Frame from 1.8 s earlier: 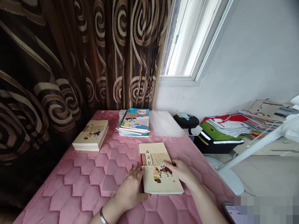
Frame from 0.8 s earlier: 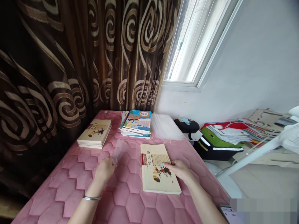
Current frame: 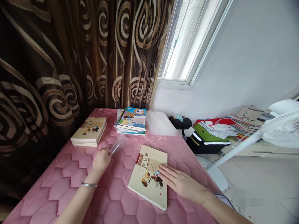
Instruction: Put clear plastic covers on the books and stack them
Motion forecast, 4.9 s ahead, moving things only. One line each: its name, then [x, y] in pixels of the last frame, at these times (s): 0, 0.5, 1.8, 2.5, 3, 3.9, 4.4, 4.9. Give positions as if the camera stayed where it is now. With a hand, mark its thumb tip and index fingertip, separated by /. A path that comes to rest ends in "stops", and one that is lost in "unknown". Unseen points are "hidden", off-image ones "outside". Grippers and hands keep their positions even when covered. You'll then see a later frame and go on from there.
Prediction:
cream illustrated paperback book: [149, 175] [148, 177] [132, 165] [133, 164] [132, 164] [132, 163] stops
clear plastic book cover: [118, 145] [122, 144] [134, 141] [133, 138] [133, 138] [133, 138] [131, 135] [131, 133]
left hand: [109, 153]/[110, 154] [112, 145]/[113, 146] [123, 149]/[125, 146] [128, 183]/[131, 165] [124, 181]/[131, 165] [120, 147]/[117, 150] [117, 132]/[116, 134] [120, 138]/[119, 137]
right hand: [171, 180]/[158, 175] [161, 191]/[150, 186] [133, 183]/[126, 171] [144, 182]/[139, 170] [144, 181]/[138, 171] [129, 154]/[124, 148] [125, 159]/[121, 148] [122, 161]/[120, 148]

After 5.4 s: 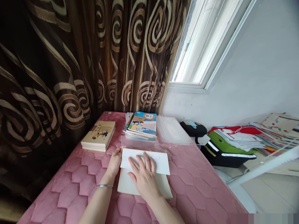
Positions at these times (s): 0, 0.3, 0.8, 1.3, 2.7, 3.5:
right hand: [130, 172]/[129, 158] [130, 172]/[129, 159] [131, 172]/[130, 158] [132, 171]/[130, 158] [158, 156]/[162, 146] [159, 156]/[160, 151]

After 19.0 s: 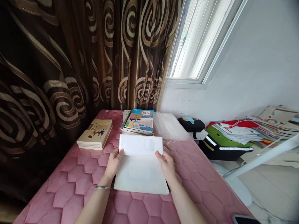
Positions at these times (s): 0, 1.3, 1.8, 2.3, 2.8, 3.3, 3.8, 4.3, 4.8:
cream illustrated paperback book: [141, 165] [141, 164] [141, 180] [144, 183] [143, 185] [139, 183] [141, 182] stops
clear plastic book cover: [141, 144] hidden hidden [141, 155] [141, 155] [139, 154] [141, 153] [140, 152] [137, 154]
left hand: [124, 149]/[125, 150] [139, 190]/[147, 179] [146, 223]/[149, 205] [144, 182]/[143, 165] [147, 181]/[143, 166] [130, 164]/[131, 153] [141, 157]/[140, 146] [140, 157]/[140, 147] [130, 153]/[127, 144]

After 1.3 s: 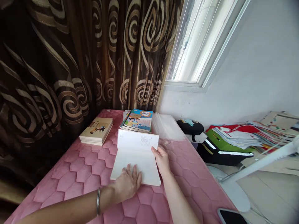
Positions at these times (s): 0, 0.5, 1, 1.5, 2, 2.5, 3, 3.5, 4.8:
cream illustrated paperback book: [137, 159] [136, 174] [138, 177] [137, 178] [134, 176] [136, 175] stops
left hand: [134, 181]/[141, 173] [137, 208]/[141, 194] [139, 174]/[138, 160] [141, 173]/[138, 161] [127, 158]/[128, 149] [137, 153]/[137, 144] [136, 153]/[138, 144] [127, 149]/[126, 141] [124, 156]/[126, 149]

